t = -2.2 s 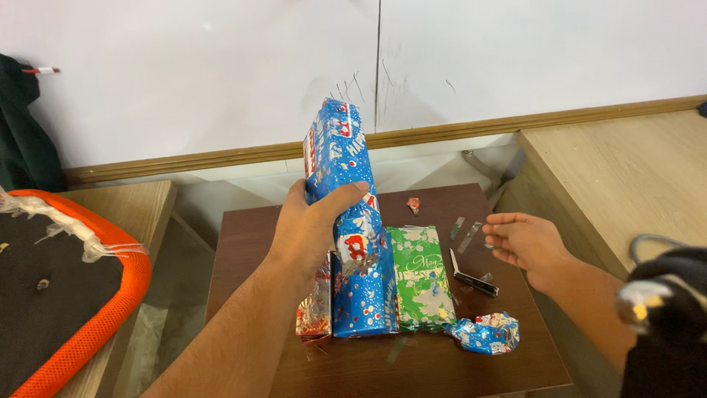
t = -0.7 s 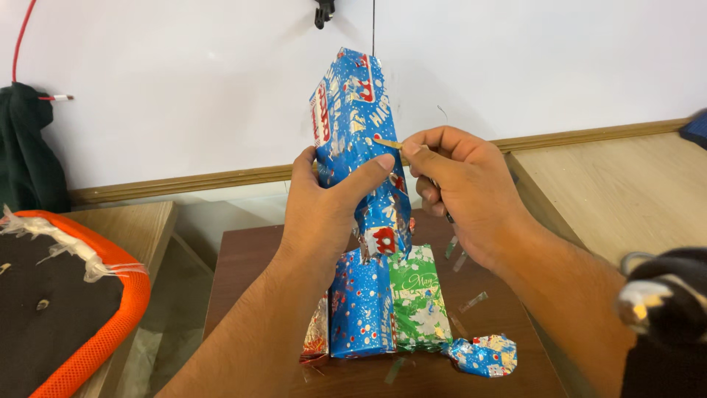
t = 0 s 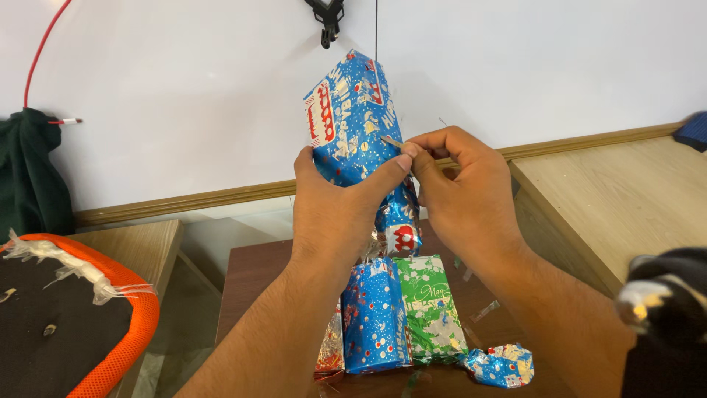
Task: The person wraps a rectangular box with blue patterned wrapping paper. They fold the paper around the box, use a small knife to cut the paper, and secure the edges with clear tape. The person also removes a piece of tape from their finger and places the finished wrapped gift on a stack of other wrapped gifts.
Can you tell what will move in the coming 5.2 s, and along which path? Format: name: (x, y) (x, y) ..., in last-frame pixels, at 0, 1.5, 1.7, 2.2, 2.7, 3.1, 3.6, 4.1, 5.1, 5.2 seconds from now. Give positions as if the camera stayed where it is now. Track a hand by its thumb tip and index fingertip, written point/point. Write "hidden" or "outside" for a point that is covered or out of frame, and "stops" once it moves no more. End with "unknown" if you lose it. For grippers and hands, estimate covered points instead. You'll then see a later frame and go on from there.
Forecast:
large box in blue patterned wrapping paper: (362, 149) (360, 166) (358, 164) (367, 169) (367, 179) (378, 179) (372, 180) (374, 173) stops
small metal folding knife: (414, 157) (410, 172) (410, 171) (423, 168) (430, 168) (437, 167) stops
left hand: (405, 155)/(326, 145) (406, 162)/(330, 182) (404, 164)/(330, 181) (414, 166)/(347, 181) (401, 173)/(322, 188) (417, 170)/(336, 187) (407, 174)/(321, 191) (395, 158)/(341, 184) (398, 143)/(340, 184) (390, 137)/(339, 183)
right hand: (410, 151)/(407, 153) (407, 161)/(417, 181) (407, 162)/(417, 176) (408, 157)/(420, 172) (403, 169)/(416, 186) (405, 161)/(413, 169) (404, 160)/(417, 176) (402, 155)/(410, 167) stops

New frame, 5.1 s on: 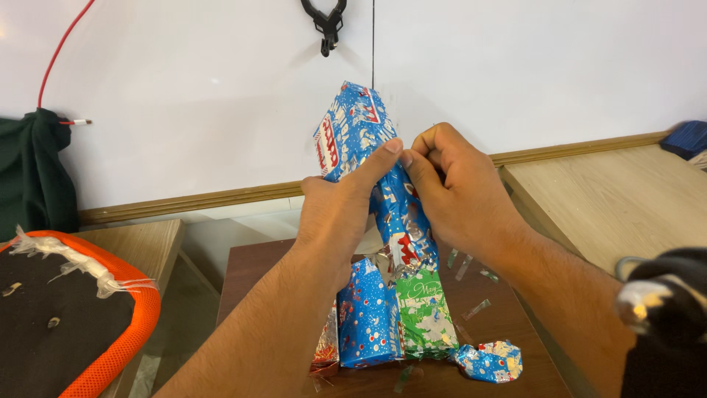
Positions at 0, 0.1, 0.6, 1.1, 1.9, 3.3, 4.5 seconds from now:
large box in blue patterned wrapping paper: (371, 170) (372, 170) (372, 177) (385, 176) (395, 168) (396, 173) (368, 197)
small metal folding knife: (433, 166) (434, 167) (426, 165) (419, 164) (442, 160) (463, 195) (447, 161)
left hand: (395, 144)/(340, 185) (388, 138)/(338, 183) (383, 154)/(334, 191) (400, 156)/(348, 191) (399, 149)/(396, 176) (408, 157)/(372, 175) (401, 193)/(340, 193)
right hand: (406, 157)/(413, 168) (403, 156)/(411, 167) (400, 164)/(414, 193) (420, 161)/(430, 200) (449, 154)/(437, 188) (444, 140)/(455, 176) (412, 158)/(412, 176)

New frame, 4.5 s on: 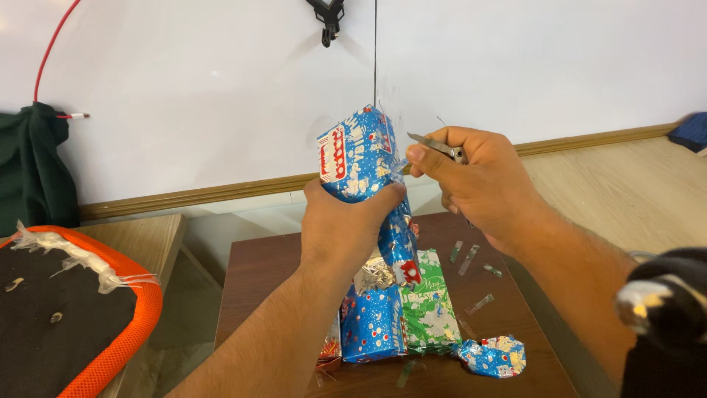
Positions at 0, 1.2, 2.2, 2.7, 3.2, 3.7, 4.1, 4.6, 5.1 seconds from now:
large box in blue patterned wrapping paper: (370, 190) (385, 204) (374, 192) (376, 192) (385, 193) (378, 194) (381, 202) (374, 203) (375, 212)
small metal folding knife: (451, 154) (456, 207) (418, 163) (419, 163) (425, 156) (418, 156) (419, 159) (427, 174) (431, 223)
left hand: (403, 185)/(342, 186) (381, 185)/(398, 200) (391, 160)/(335, 160) (406, 168)/(333, 161) (417, 172)/(352, 170) (386, 153)/(331, 175) (390, 164)/(327, 172) (369, 147)/(307, 184) (370, 166)/(310, 199)
right hand: (415, 150)/(415, 169) (419, 149)/(411, 164) (404, 152)/(406, 153) (409, 151)/(411, 155) (414, 137)/(415, 143) (401, 141)/(405, 148) (399, 149)/(403, 157) (390, 159)/(396, 169) (388, 164)/(394, 184)

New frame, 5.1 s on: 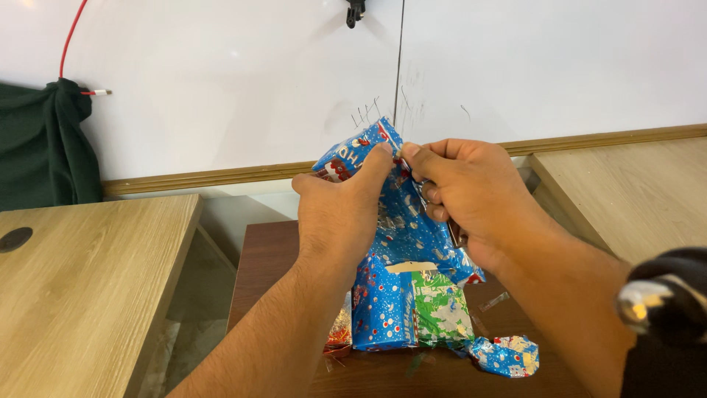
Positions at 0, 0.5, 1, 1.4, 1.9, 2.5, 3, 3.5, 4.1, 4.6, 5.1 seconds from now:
large box in blue patterned wrapping paper: (391, 199) (379, 183) (402, 205) (396, 194) (422, 216) (413, 208) (414, 215) (403, 214) (409, 218) (391, 227) (404, 194)
small metal folding knife: (449, 212) (448, 205) (462, 171) (444, 172) (460, 153) (458, 151) (471, 179) (559, 174) (557, 170) (526, 177) (497, 219)
piece of tape with blue paper scrap: hidden hidden hidden hidden hidden hidden (449, 137) (517, 166) (538, 140) (469, 176) hidden
left hand: (389, 151)/(325, 184) (396, 138)/(325, 151) (379, 154)/(346, 177) (374, 142)/(343, 164) (405, 160)/(366, 184) (404, 154)/(360, 178) (384, 153)/(363, 172) (333, 134)/(372, 171) (338, 136)/(376, 170) (326, 136)/(384, 164) (326, 117)/(362, 156)
right hand: (407, 150)/(412, 170) (430, 140)/(432, 164) (445, 116)/(443, 134) (417, 163)/(420, 157) (456, 123)/(450, 120) (426, 150)/(424, 149) (461, 136)/(456, 146) (527, 155)/(545, 148) (538, 142)/(561, 123) (490, 141)/(497, 134) (444, 161)/(434, 189)

